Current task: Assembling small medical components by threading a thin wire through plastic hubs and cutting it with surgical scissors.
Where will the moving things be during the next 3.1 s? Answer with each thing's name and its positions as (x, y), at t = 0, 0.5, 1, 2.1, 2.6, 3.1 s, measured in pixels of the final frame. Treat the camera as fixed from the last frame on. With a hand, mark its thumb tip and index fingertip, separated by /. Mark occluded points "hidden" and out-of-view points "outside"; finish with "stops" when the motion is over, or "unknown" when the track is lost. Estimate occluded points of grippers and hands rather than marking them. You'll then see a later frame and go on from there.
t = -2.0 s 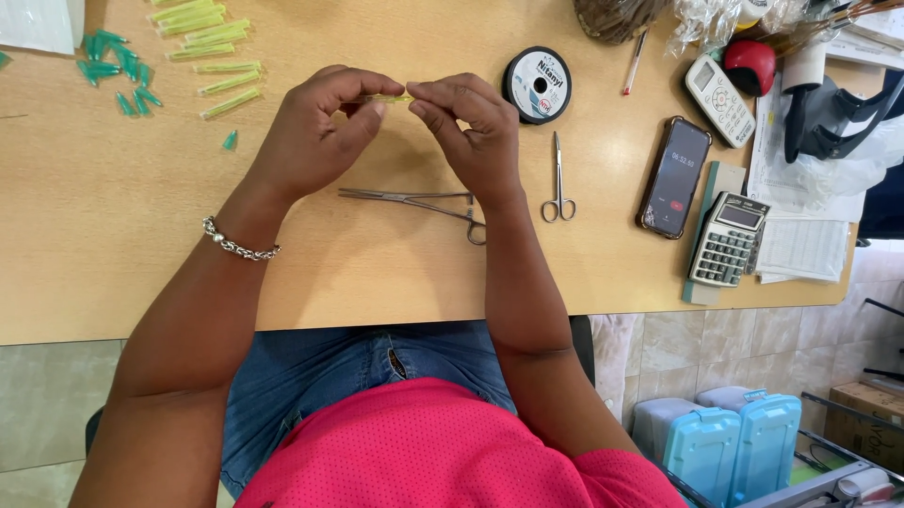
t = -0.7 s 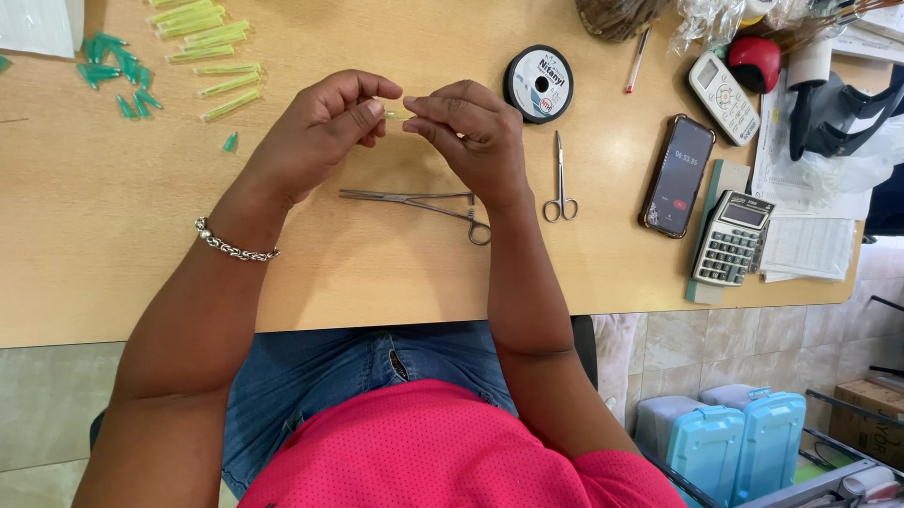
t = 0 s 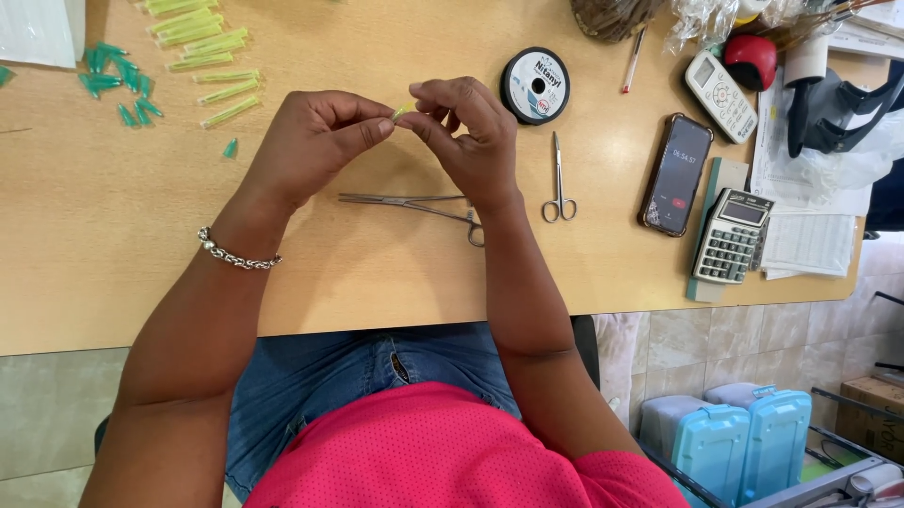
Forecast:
black spool of nylon line: (535, 85) (535, 85) (535, 85) (528, 66) (457, 117) (451, 117)
needle with yellow plastic sheath: (400, 111) (399, 107) (377, 96) hidden hidden hidden
left hand: (393, 127)/(400, 120) (391, 126)/(396, 118) (364, 105)/(368, 96) (309, 54)/(300, 46) (435, 146)/(421, 97) (416, 155)/(411, 143)
right hand: (401, 115)/(415, 94) (403, 109)/(411, 100) (400, 108)/(397, 101) (488, 84)/(559, 20) (447, 127)/(471, 70) (450, 104)/(458, 78)

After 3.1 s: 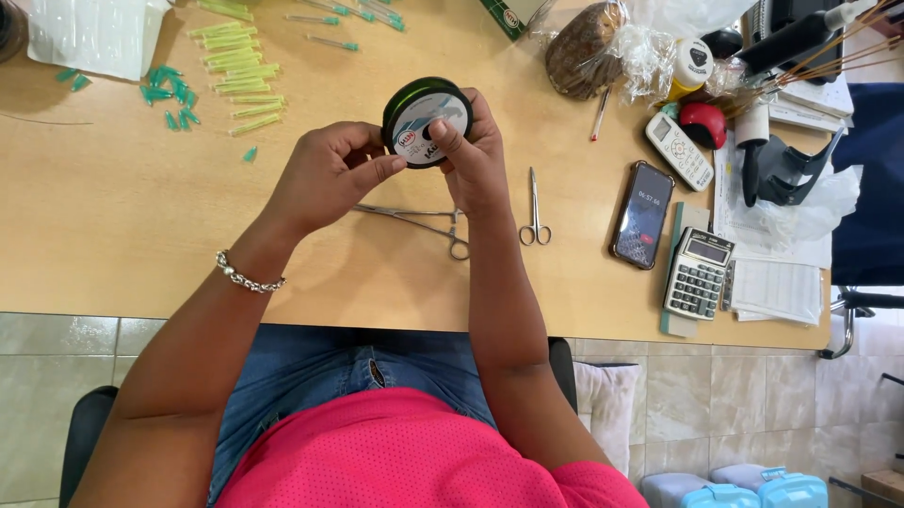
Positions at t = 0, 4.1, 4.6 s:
black spool of nylon line: (427, 123) (483, 185) (479, 157)
right hand: (432, 125)/(441, 107) (473, 172)/(470, 168) (470, 132)/(465, 134)

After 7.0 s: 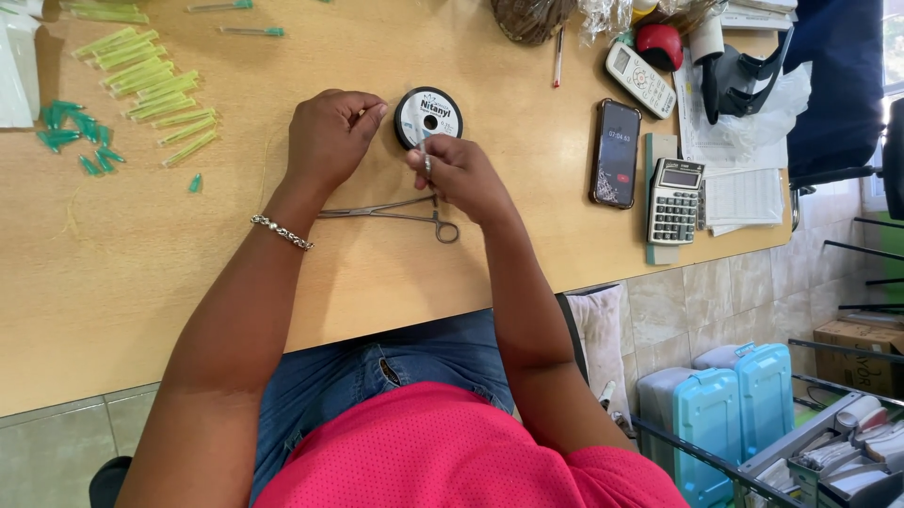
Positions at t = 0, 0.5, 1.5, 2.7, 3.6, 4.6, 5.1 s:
small steel scissors: (425, 159) (526, 157) stops
needle with green hub: (270, 31) (270, 31) (270, 31) (361, 91) (386, 105) (257, 72) (266, 84)
clear needle cap: (242, 31) (242, 31) (242, 31) (344, 96) hidden hidden hidden
length of thin yellow line: (263, 176) (212, 189) (43, 232) (75, 225) (75, 225) (273, 169) (352, 147)
left hand: (383, 109)/(385, 114) (290, 43)/(292, 37) (348, 137)/(353, 123) (346, 95)/(344, 102) (268, 76)/(271, 74) (263, 71)/(259, 68) (274, 76)/(274, 80)
right hand: (412, 155)/(423, 170) (523, 186)/(531, 181) (330, 165)/(342, 124) (380, 104)/(378, 90) (403, 98)/(394, 97) (413, 99)/(411, 106) (378, 122)/(383, 122)

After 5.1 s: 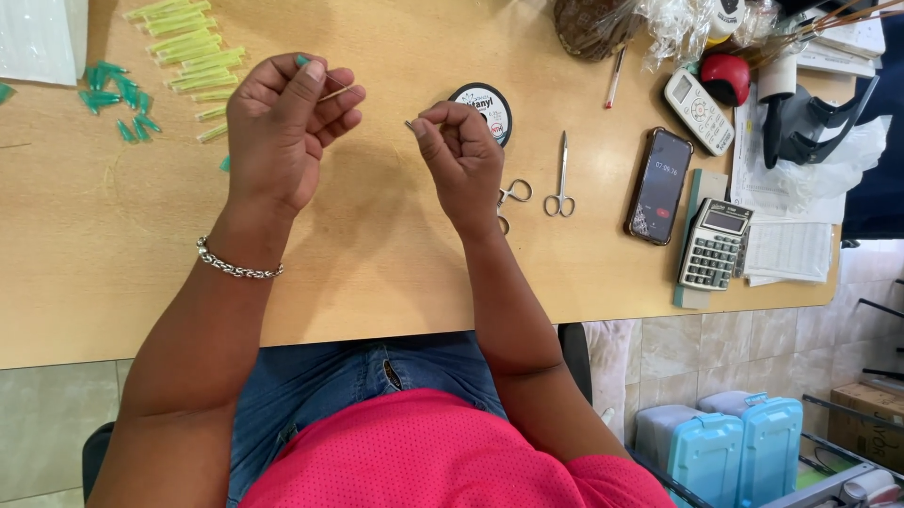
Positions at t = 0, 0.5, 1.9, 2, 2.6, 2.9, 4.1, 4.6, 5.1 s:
needle with green hub: (309, 68) (343, 86) (353, 94) (345, 89) (337, 82) (342, 86) (402, 149) (399, 147) (408, 159)
length of thin yellow line: (388, 147) (395, 147) (389, 122) (388, 123) (390, 126) (118, 203) hidden hidden hidden
left hand: (319, 64)/(318, 67) (356, 88)/(352, 93) (363, 96)/(359, 99) (357, 91)/(351, 95) (348, 83)/(348, 88) (352, 87)/(352, 90) (406, 155)/(405, 151) (403, 150)/(408, 136) (411, 166)/(417, 150)
right hand: (419, 124)/(424, 125) (408, 139)/(413, 139) (394, 145)/(408, 118) (390, 146)/(410, 107) (396, 138)/(402, 129) (387, 148)/(414, 112) (546, 90)/(540, 95) (492, 101)/(491, 92) (497, 96)/(492, 102)

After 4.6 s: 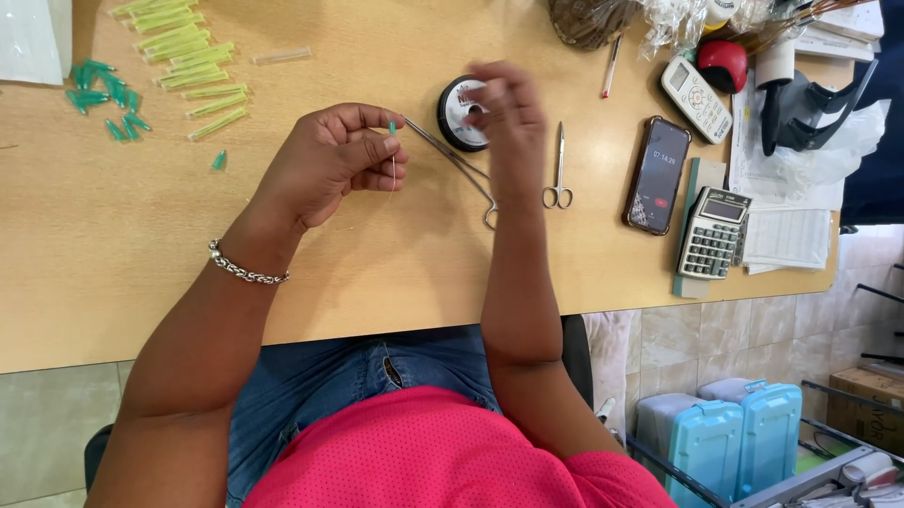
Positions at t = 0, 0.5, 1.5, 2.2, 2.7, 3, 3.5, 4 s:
long steel forceps: (462, 164) (462, 164) (462, 164) (462, 164) (462, 164) (462, 164) (462, 164) (461, 196)
needle with green hub: (393, 138) (401, 150) (406, 156) (406, 152) (406, 153) (408, 153) (358, 111) (312, 72)
length of thin yellow line: hidden hidden (404, 219) (413, 130) (513, 85) (516, 85) (409, 63) (273, 35)
left hand: (397, 141)/(402, 127) (406, 157)/(412, 141) (409, 162)/(417, 147) (409, 159)/(417, 143) (409, 160)/(417, 143) (411, 160)/(418, 144) (360, 113)/(364, 96) (304, 66)/(295, 56)
right hand: (486, 89)/(485, 80) (491, 85)/(487, 90) (433, 109)/(428, 107) (420, 116)/(417, 118) (425, 110)/(423, 110) (426, 107)/(424, 110) (458, 154)/(451, 138) (493, 237)/(502, 190)

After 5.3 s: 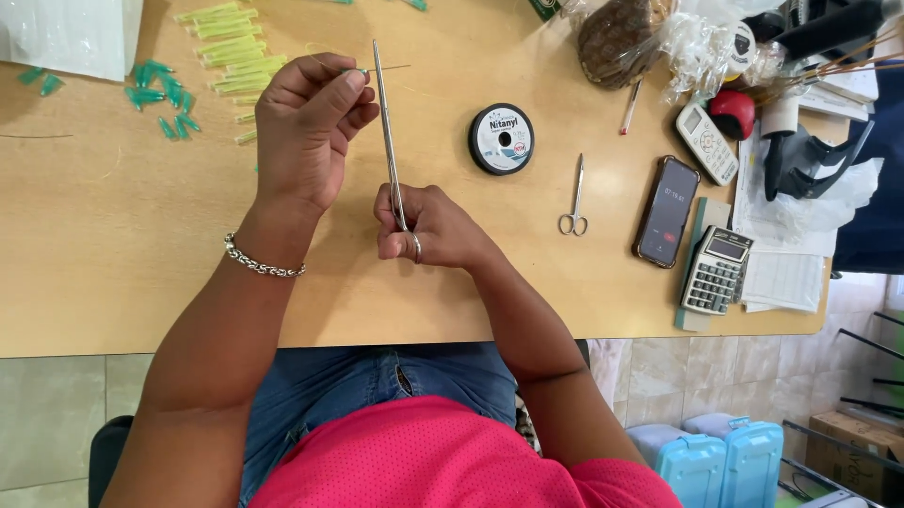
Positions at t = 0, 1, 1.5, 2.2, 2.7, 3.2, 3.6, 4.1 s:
long steel forceps: (390, 148) (396, 149) (393, 147) (388, 151) (396, 153) (400, 219) (401, 229) (415, 226)
needle with green hub: (369, 71) (381, 80) (380, 77) (377, 81) (377, 88) (336, 52) (411, 107) (435, 140)
left hand: (360, 78)/(350, 69) (368, 86)/(371, 79) (368, 84)/(372, 81) (363, 86)/(362, 97) (370, 89)/(375, 99) (323, 59)/(328, 59) (392, 108)/(396, 109) (422, 138)/(424, 146)
right hand: (383, 248)/(398, 229) (383, 247)/(411, 229) (378, 239)/(414, 229) (369, 242)/(403, 232) (395, 252)/(415, 241) (444, 274)/(448, 234) (457, 252)/(434, 211) (434, 147)/(440, 136)

